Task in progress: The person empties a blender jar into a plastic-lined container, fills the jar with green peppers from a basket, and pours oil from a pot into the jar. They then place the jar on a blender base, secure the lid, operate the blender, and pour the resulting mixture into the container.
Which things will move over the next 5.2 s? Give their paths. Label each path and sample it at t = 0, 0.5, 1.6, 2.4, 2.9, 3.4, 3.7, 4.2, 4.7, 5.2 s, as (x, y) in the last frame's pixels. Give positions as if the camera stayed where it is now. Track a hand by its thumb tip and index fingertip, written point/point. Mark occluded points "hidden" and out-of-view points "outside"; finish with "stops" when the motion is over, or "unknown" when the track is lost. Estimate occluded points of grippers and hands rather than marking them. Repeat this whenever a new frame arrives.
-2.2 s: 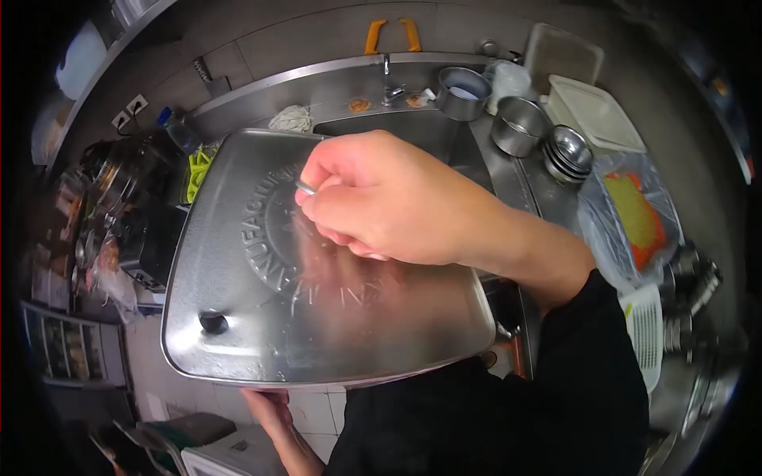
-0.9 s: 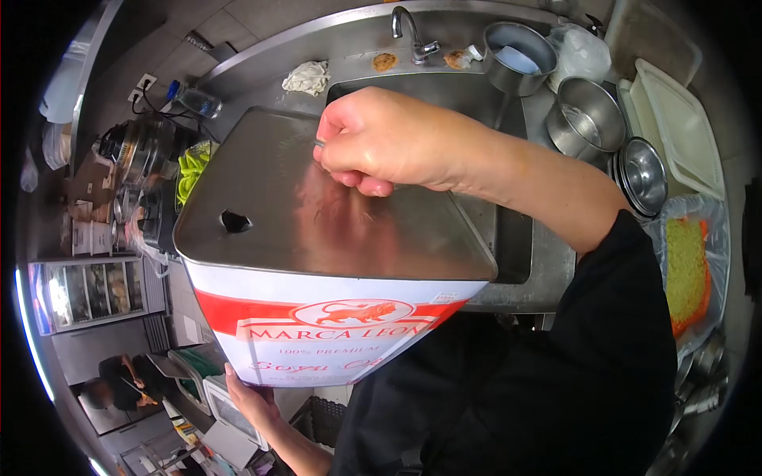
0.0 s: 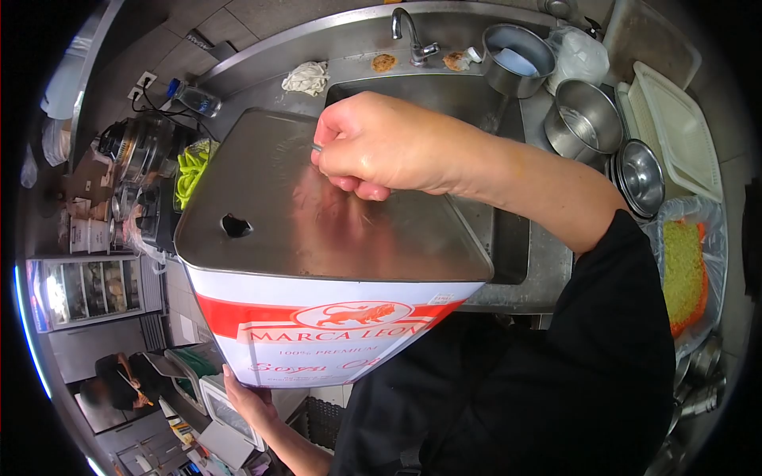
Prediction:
large square soya oil tin: (330, 248) (330, 250) (345, 317) outside (382, 419) (439, 392) (456, 387) (469, 384) (393, 422) hidden
left hand: (222, 365)/(236, 356) (225, 367)/(237, 358) (274, 302)/(284, 298) (357, 350)/(358, 350) (395, 338)/(385, 334) (309, 298)/(299, 293) (309, 305)/(299, 307) (318, 323)/(314, 316) (306, 307)/(309, 313) (303, 335)/(307, 346)
right hand: (318, 162)/(328, 171) (317, 162)/(330, 172) (293, 383)/(302, 361) outside (376, 427)/(377, 424) (441, 393)/(439, 390) (460, 387)/(458, 385) (468, 379)/(468, 379) (391, 336)/(393, 331) (474, 172)/(480, 180)

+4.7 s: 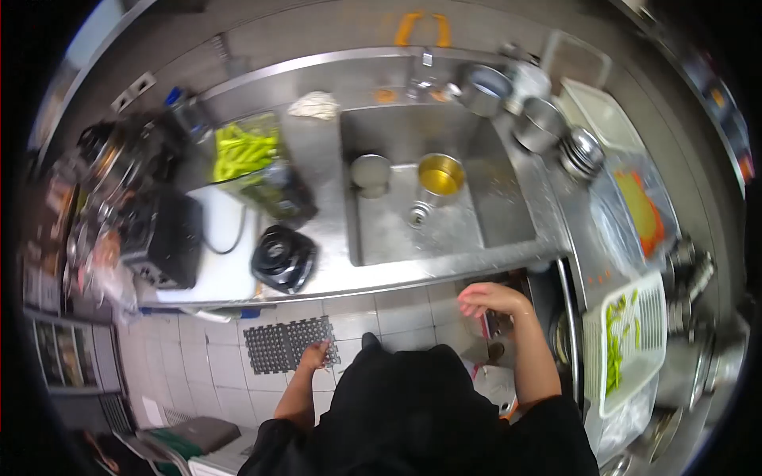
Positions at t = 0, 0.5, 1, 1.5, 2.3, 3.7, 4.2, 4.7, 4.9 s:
steel pot of oil: (441, 177) (441, 177) (441, 183) (434, 157) (302, 82) (277, 95) (269, 97) (262, 101) (263, 101)
left hand: (327, 336)/(327, 346) (326, 370)/(331, 384) (338, 386)/(344, 398) (312, 366)/(317, 376) (297, 361)/(303, 368) (300, 370)/(308, 377) stops
right hand: (466, 297)/(461, 298) (462, 181)/(467, 188) (455, 185)/(459, 186) (469, 145)/(471, 148) (329, 27)/(340, 28) (296, 28)/(312, 25) stops

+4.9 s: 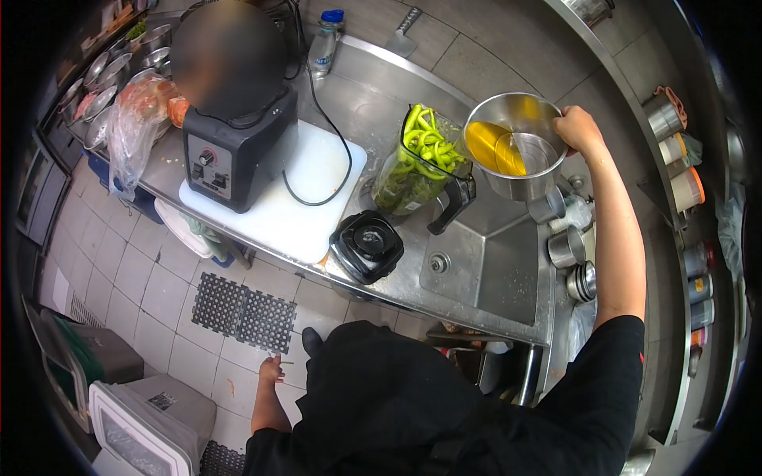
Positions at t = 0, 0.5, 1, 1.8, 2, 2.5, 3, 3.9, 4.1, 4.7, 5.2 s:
steel pot of oil: (514, 144) (511, 184) (477, 261) (456, 282) stops
clear blender jar with green peppers: (420, 163) (420, 163) (420, 163) (420, 163) (420, 163) (425, 160) (414, 28) (252, 6) (255, 16) (247, 15) (244, 23)
left hand: (279, 350)/(279, 358) (277, 347)/(276, 357) (301, 330)/(294, 341) (259, 318)/(263, 319) (274, 226)/(279, 221) (421, 87)/(421, 105) outside outside outside outside unknown
right hand: (561, 120)/(559, 122) (545, 188)/(546, 192) (501, 264)/(498, 268) (482, 220)/(478, 219) (467, 213)/(462, 194) (443, 191)/(458, 185) (436, 52)/(464, 48) outside outside (379, 112)/(387, 126) (388, 244)/(401, 264)

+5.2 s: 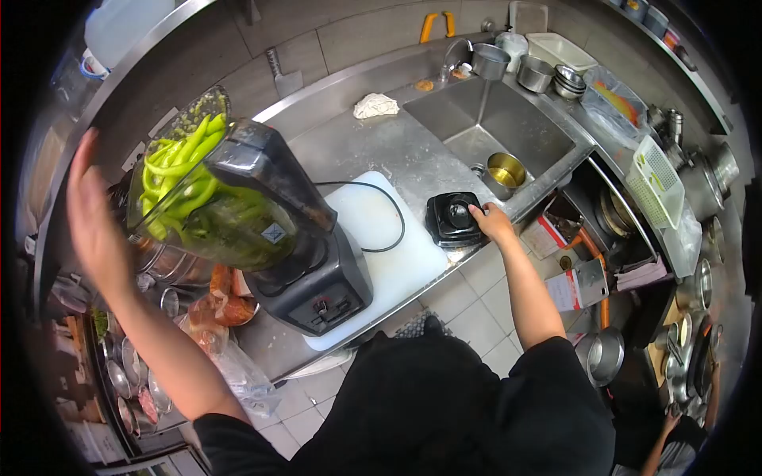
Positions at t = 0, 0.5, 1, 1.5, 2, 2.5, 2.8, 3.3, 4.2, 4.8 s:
black blender lid: (456, 220) (458, 219) (459, 117) (152, 121) (169, 123) (164, 137) (175, 135) (185, 124) (191, 125) (192, 123)
left hand: (87, 168)/(91, 132) (449, 201)/(428, 203) (457, 104)/(394, 82) (61, 158)/(88, 192) (86, 159)/(107, 172) (160, 64)/(178, 80) (169, 64)/(186, 93) (165, 70)/(184, 92) (163, 81)/(179, 100) (164, 78)/(179, 99)
right hand: (471, 204)/(485, 205) (470, 206)/(484, 200) (498, 98)/(492, 85) (123, 75)/(171, 85) (147, 80)/(187, 77) (146, 89)/(204, 78) (354, 192)/(357, 185) (346, 300)/(347, 310) (342, 305)/(347, 313) (342, 307)/(348, 314)

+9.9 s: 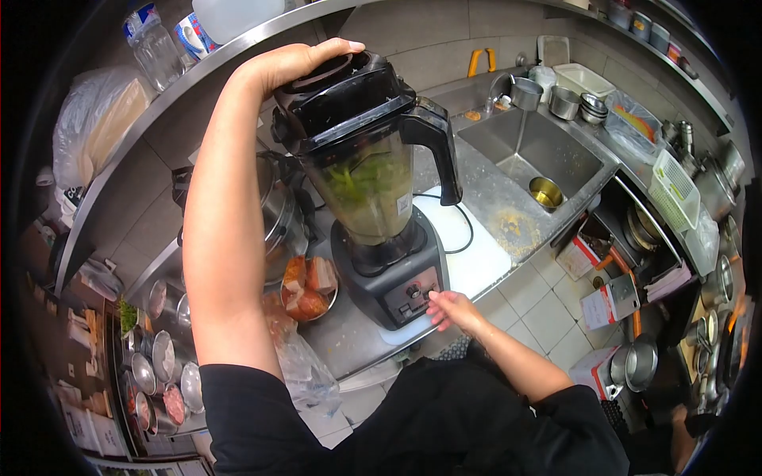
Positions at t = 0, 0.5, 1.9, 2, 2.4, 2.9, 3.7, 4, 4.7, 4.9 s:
black blender lid: (342, 98) (342, 98) (324, 110) (321, 108) (341, 100) (338, 98) (339, 105) (339, 105) (341, 100) (341, 98)
left hand: (361, 48)/(338, 74) (363, 49)/(339, 74) (347, 41)/(339, 68) (343, 44)/(334, 67) (364, 43)/(334, 74) (364, 45)/(338, 76) (359, 48)/(339, 77) (357, 48)/(339, 77) (361, 45)/(336, 76) (365, 44)/(340, 76)

